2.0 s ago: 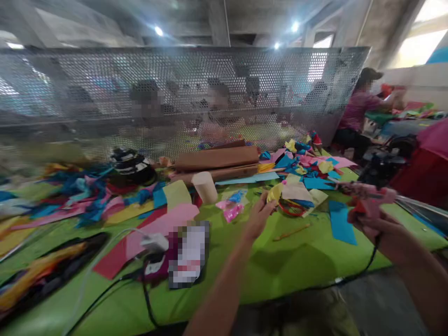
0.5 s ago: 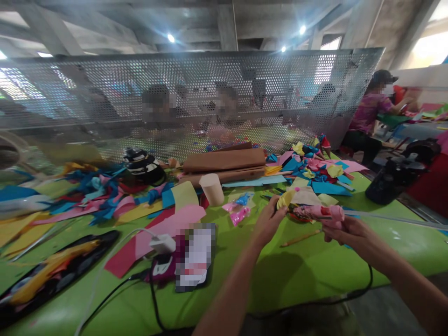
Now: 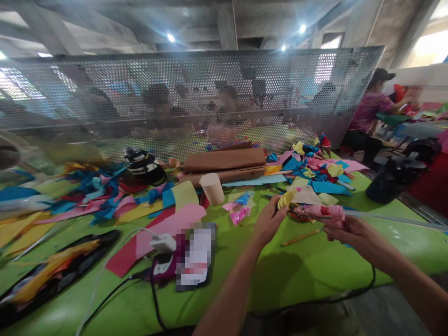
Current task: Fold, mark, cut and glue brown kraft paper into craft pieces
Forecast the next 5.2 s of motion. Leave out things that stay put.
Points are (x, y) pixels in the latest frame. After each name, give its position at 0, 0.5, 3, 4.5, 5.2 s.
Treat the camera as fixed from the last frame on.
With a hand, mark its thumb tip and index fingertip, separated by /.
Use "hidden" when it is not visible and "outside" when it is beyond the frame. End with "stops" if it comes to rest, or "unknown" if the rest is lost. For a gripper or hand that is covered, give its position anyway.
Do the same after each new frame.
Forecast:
pink hot glue gun: (326, 214) (324, 214) (387, 216) stops
right hand: (322, 227)/(324, 232) (321, 228)/(320, 229) (381, 212)/(389, 216) (291, 208)/(286, 211) (292, 212)/(288, 218)

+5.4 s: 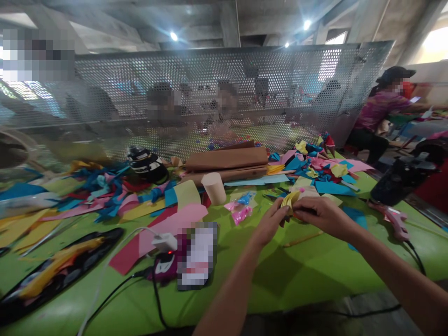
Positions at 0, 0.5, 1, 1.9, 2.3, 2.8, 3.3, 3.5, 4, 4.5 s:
right hand: (296, 212)/(293, 218) (296, 212)/(293, 218) (298, 208)/(296, 207) (295, 204)/(292, 202) (293, 208)/(290, 209) (296, 214)/(293, 218) stops

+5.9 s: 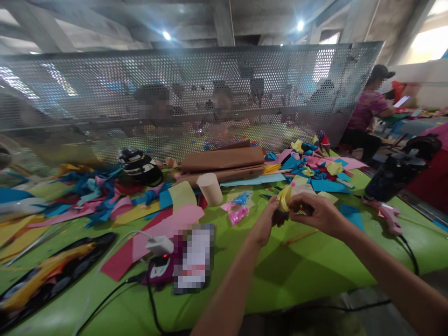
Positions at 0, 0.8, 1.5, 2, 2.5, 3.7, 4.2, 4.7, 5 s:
yellow-topped paper ice cream cone: (284, 201) (275, 195) (272, 196) (269, 195) (278, 197) stops
left hand: (280, 201)/(285, 203) (273, 198)/(279, 195) (285, 206)/(277, 195) (284, 205)/(275, 195) (291, 209)/(283, 201) stops
right hand: (292, 217)/(290, 207) (293, 211)/(287, 210) (306, 202)/(305, 213) (304, 205)/(300, 204) (300, 213)/(292, 202) (298, 217)/(290, 201) stops

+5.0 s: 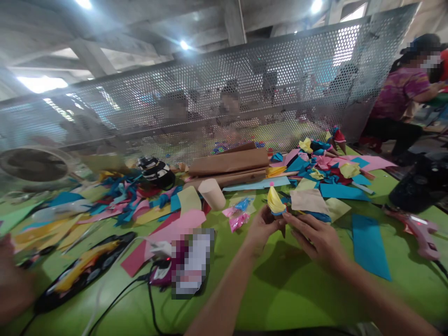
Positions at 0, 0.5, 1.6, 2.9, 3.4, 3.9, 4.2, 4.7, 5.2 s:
yellow-topped paper ice cream cone: (277, 205) (277, 205) (276, 205) (280, 205) (280, 205) (273, 204) (271, 203) (266, 199) (267, 199)
left hand: (289, 221)/(283, 209) (289, 221)/(283, 209) (288, 222)/(281, 209) (284, 220)/(277, 210) (284, 219)/(277, 211) (284, 216)/(275, 206) (281, 214)/(271, 204) (276, 209)/(270, 202) (277, 211)/(271, 203)
right hand: (296, 231)/(285, 214) (297, 231)/(284, 214) (297, 229)/(286, 212) (291, 234)/(279, 217) (290, 236)/(279, 217) (295, 233)/(284, 228) (295, 230)/(289, 232) (295, 228)/(293, 230) (295, 227)/(302, 232)

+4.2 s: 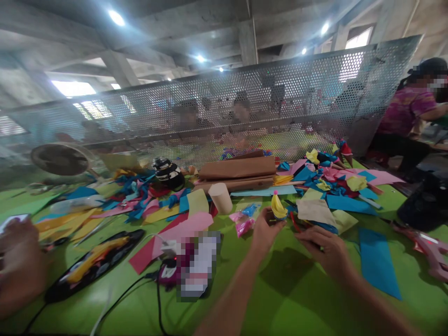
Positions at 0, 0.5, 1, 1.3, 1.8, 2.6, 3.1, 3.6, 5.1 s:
yellow-topped paper ice cream cone: (279, 210) (274, 206) (275, 206) (275, 206) (277, 206) (274, 204) (276, 207) (277, 207) (294, 213)
left hand: (288, 222)/(278, 212) (284, 217)/(277, 210) (284, 218)/(278, 210) (284, 219)/(277, 210) (285, 219)/(277, 210) (285, 219)/(278, 210) (286, 220)/(276, 211) (287, 221)/(278, 214) (294, 225)/(294, 218)
right hand: (303, 239)/(297, 240) (302, 237)/(300, 239) (302, 235)/(309, 241) (303, 235)/(309, 241) (303, 232)/(301, 236) (301, 231)/(302, 239) (300, 232)/(299, 230) (301, 231)/(298, 226) (297, 233)/(296, 233)

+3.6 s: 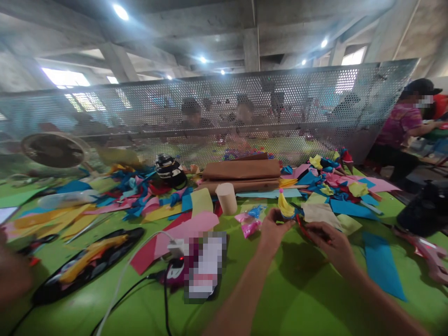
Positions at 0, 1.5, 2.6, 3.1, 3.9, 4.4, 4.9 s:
yellow-topped paper ice cream cone: (286, 208) (303, 215) stops
left hand: (296, 222)/(286, 215) (306, 226)/(304, 219) (305, 224)/(305, 221) (306, 226)/(307, 222) stops

